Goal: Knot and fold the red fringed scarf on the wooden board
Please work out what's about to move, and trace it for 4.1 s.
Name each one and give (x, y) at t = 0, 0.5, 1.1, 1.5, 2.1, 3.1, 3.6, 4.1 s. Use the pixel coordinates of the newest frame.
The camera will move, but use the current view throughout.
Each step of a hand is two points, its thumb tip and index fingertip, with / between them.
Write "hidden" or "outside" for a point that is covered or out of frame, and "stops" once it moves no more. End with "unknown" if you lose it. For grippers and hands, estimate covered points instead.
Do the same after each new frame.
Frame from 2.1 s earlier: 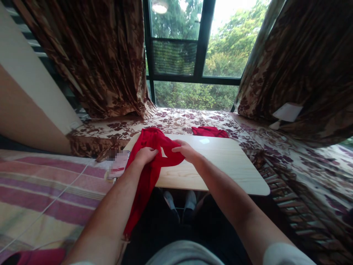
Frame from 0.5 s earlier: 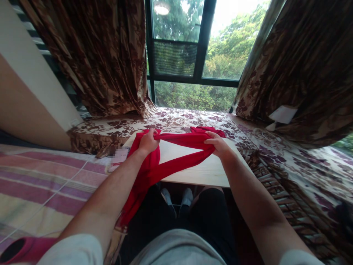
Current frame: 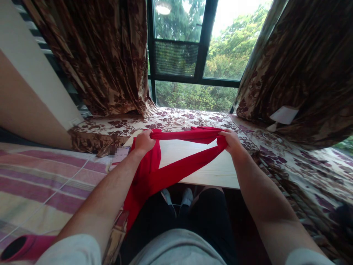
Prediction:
red fringed scarf: (199, 137) (205, 147) (203, 151) (196, 151) (196, 149) (189, 136) (194, 139) (193, 139)
left hand: (153, 138)/(154, 135) (161, 151)/(161, 149) (163, 153)/(160, 150) (162, 153)/(160, 151) (162, 153)/(161, 150) (161, 150)/(160, 149) (158, 155)/(159, 152) (149, 156)/(152, 152)
right hand: (218, 133)/(222, 131) (209, 140)/(211, 139) (171, 186)/(168, 176) (211, 133)/(211, 133) (203, 145)/(204, 144) (202, 134)/(201, 135) unknown

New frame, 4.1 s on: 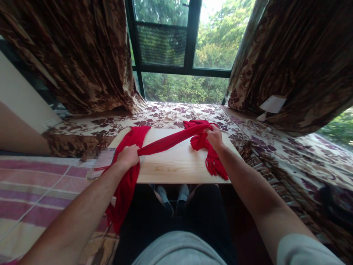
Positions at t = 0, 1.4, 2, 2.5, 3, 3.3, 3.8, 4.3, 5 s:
red fringed scarf: (185, 135) (191, 138) (183, 143) (181, 144) (181, 144) (180, 144) (184, 136) (188, 151) (189, 141)
right hand: (205, 127)/(205, 128) (224, 133)/(224, 132) (199, 143)/(200, 140) (195, 143)/(196, 139) (192, 143)/(193, 139) (189, 146)/(188, 136) (200, 136)/(201, 136) (200, 144)/(201, 142) (209, 132)/(210, 132)

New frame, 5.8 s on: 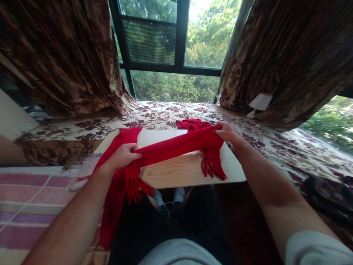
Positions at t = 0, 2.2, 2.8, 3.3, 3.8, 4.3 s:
red fringed scarf: (185, 144) (181, 160) (180, 159) (182, 164) stops
left hand: (143, 155)/(137, 155) (124, 157)/(118, 156) (119, 162)/(119, 161) (118, 176)/(121, 175) (120, 178)/(119, 178) (137, 164)/(135, 164)
right hand: (214, 131)/(215, 130) (218, 140)/(221, 140) (224, 141)/(220, 140) (226, 150)/(224, 151) (229, 154)/(227, 155) (200, 154)/(200, 155)

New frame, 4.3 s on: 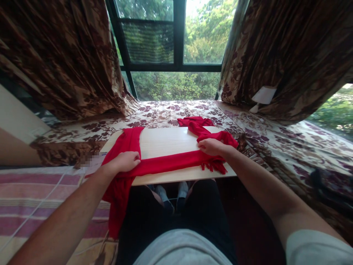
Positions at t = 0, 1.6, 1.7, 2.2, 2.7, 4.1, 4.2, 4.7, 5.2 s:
red fringed scarf: (182, 160) (181, 157) (181, 157) (182, 158) (181, 159) (183, 154) (185, 155) (181, 152) (171, 161)
left hand: (140, 161)/(138, 161) (134, 158)/(126, 161) (134, 158)/(126, 161) (134, 158)/(126, 161) (135, 157)/(129, 158) (136, 161)/(133, 160) (138, 162)/(134, 162) (161, 143)/(159, 148) (163, 157)/(161, 150)
right hand: (200, 150)/(200, 151) (202, 155)/(201, 157) (202, 153)/(201, 156) (204, 161)/(205, 162) (194, 155)/(192, 148) (210, 143)/(212, 142) (211, 143)/(213, 142) (169, 143)/(173, 144) (158, 156)/(160, 157)

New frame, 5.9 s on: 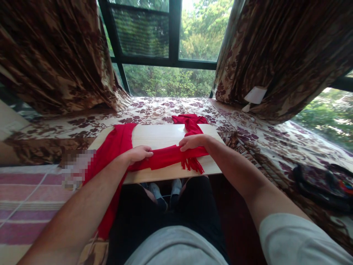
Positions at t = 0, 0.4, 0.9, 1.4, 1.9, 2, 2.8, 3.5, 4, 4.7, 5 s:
red fringed scarf: (172, 155) (177, 154) (178, 142) (177, 150) (171, 151) (171, 151) (167, 154) (183, 145) (190, 143) (192, 140) (190, 139)
left hand: (157, 156)/(153, 156) (156, 157)/(152, 156) (152, 155)/(149, 153) (154, 154)/(149, 155) (155, 152)/(149, 155) (155, 151)/(150, 155) (156, 153)/(153, 153) (179, 135)/(181, 140) (187, 139)/(186, 142) (188, 138)/(186, 142) (182, 145)/(185, 141)
right hand: (182, 152)/(182, 151) (202, 147)/(206, 146) (215, 124)/(212, 124) unknown

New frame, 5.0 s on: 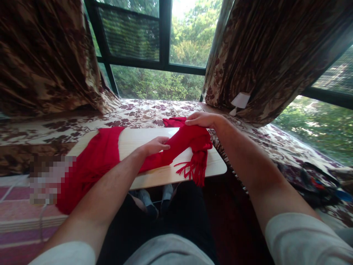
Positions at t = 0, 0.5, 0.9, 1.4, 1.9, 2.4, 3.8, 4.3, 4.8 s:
red fringed scarf: (179, 143) (157, 148) (151, 150) (158, 151) (160, 157) (163, 154) (168, 142) (169, 140) (170, 139)
left hand: (172, 149)/(175, 145) (145, 153)/(154, 148) (139, 142)/(145, 142) (143, 147)/(140, 149) (142, 153)/(142, 152) (143, 153)/(144, 151) (142, 153)/(139, 155) stops
right hand: (183, 125)/(188, 129) (149, 133)/(153, 137) (137, 140)/(144, 143) (171, 148)/(172, 145) (177, 152)/(176, 146) (184, 144)/(179, 144) (214, 115)/(213, 113) (209, 110)/(208, 105) (213, 114)/(210, 108)

